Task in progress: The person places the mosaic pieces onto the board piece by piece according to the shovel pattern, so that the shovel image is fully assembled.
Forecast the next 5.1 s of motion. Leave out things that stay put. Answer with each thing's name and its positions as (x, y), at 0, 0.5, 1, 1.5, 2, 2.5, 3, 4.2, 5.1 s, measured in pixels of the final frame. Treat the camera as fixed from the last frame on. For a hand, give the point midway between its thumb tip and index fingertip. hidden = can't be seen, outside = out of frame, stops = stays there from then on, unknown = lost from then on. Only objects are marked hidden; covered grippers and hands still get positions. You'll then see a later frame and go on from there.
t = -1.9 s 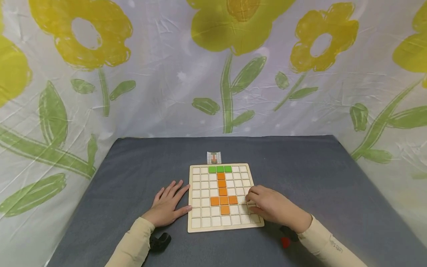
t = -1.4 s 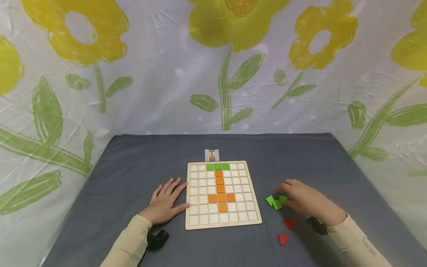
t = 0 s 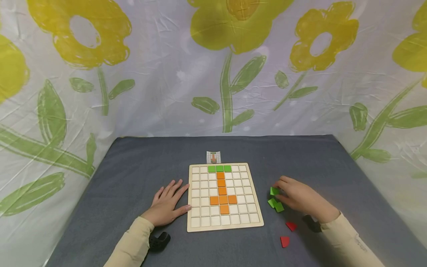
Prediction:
green square tile: (274, 191) (248, 190) (227, 198) (217, 209) stops
green square tile: (279, 207) (279, 207) (279, 207) (279, 207) (279, 207) (279, 207) hidden (279, 205) (245, 204)
right hand: (268, 193) (243, 191) (222, 199) (215, 210) (213, 211) (212, 211) (238, 202) (270, 204) (242, 205)

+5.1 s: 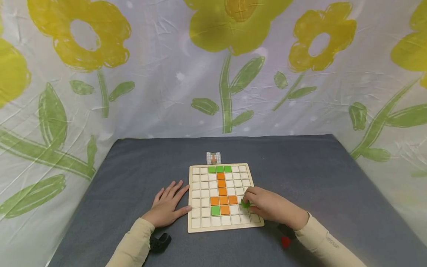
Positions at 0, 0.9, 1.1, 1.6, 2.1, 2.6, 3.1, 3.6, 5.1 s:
green square tile: (245, 204) (233, 210) stops
green square tile: (273, 202) (273, 202) (273, 202) (273, 202) (273, 201) (273, 200) (259, 200) (238, 211) (226, 219)
right hand: (242, 206) (229, 211) (230, 210) (255, 201) (264, 202) (264, 199) (251, 202) (232, 210) (242, 212)

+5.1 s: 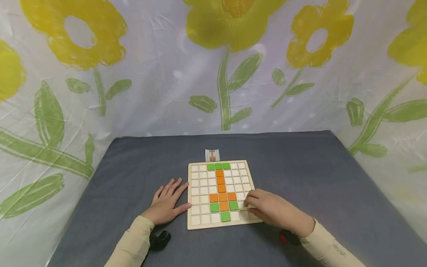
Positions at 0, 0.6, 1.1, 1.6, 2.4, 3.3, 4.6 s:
red quarter-circle tile: hidden (290, 221) (287, 218) (278, 214) (250, 209) (240, 212) (235, 215)
right hand: (241, 209) (283, 218) (281, 217) (271, 213) (242, 210) (232, 214) (233, 212)

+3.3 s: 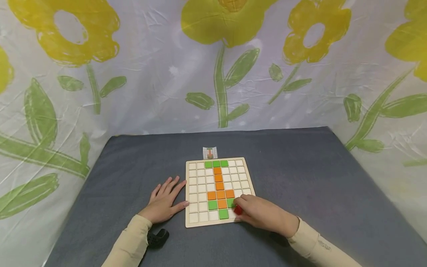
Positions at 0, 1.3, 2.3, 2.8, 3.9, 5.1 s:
red quarter-circle tile: hidden hidden (281, 232) (269, 228) (233, 214) hidden
right hand: (230, 212) (231, 210) (274, 233) (261, 230) (226, 215) unknown

